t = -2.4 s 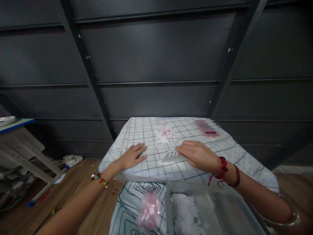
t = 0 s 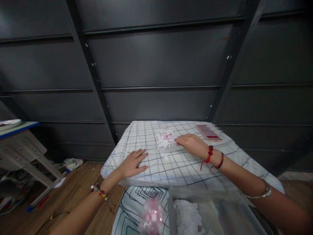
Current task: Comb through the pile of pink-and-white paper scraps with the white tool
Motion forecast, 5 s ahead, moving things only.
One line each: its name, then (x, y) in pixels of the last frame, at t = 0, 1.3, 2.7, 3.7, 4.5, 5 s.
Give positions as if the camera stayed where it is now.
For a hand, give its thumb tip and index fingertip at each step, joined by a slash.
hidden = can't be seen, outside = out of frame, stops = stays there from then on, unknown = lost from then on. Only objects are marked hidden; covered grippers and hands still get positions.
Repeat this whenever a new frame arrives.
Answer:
white comb-like plastic tool: (172, 147) (183, 145) (182, 142) (182, 142) (178, 142) (178, 142)
right hand: (179, 142)/(178, 145) (192, 140)/(190, 143) (191, 140)/(187, 141) (190, 141)/(188, 143) (186, 139)/(183, 140) (186, 139)/(183, 140)

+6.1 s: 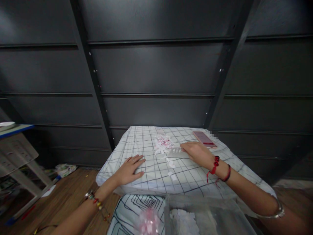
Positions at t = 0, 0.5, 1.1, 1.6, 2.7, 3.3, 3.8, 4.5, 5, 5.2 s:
white comb-like plastic tool: (178, 153) (181, 153) (176, 151) (176, 153) (182, 162) (188, 173) (199, 180) (188, 147) (191, 152) (187, 160)
right hand: (185, 149)/(183, 152) (188, 150)/(186, 153) (183, 149)/(183, 152) (183, 151)/(181, 153) (188, 160)/(187, 163) (196, 170)/(195, 176) (208, 175)/(210, 183) (195, 145)/(192, 147) (200, 150)/(197, 153) (196, 157)/(194, 161)

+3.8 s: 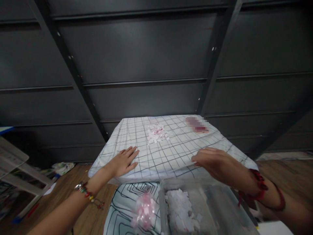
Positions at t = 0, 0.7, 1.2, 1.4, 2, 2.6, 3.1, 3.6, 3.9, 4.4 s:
white comb-like plastic tool: (188, 166) (179, 135) (181, 140) (177, 147) (183, 157) (177, 140) (160, 134) (162, 135) (164, 135) (168, 138)
left hand: (136, 164)/(139, 152) (145, 149)/(144, 140) (144, 151)/(143, 143) (140, 156)/(139, 147) (144, 163)/(145, 152) (142, 149)/(142, 142) (140, 146)/(139, 141) stops
right hand: (196, 160)/(198, 167) (185, 132)/(182, 135) (190, 136)/(187, 140) (185, 143)/(184, 147) (188, 153)/(188, 158) (184, 135)/(180, 135) (168, 132)/(160, 128) (171, 132)/(161, 128) (169, 136)/(163, 131) (174, 137)/(166, 135)

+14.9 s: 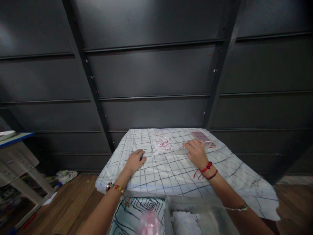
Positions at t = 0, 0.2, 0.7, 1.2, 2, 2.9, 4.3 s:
white comb-like plastic tool: (183, 148) (184, 151) (178, 148) (169, 152) (169, 147) (181, 151) (180, 164)
right hand: (191, 150)/(182, 146) (194, 151)/(183, 147) (186, 147)/(176, 145) (175, 150)/(168, 151) (175, 145)/(166, 145) (190, 150)/(179, 147) (190, 161)/(179, 162)

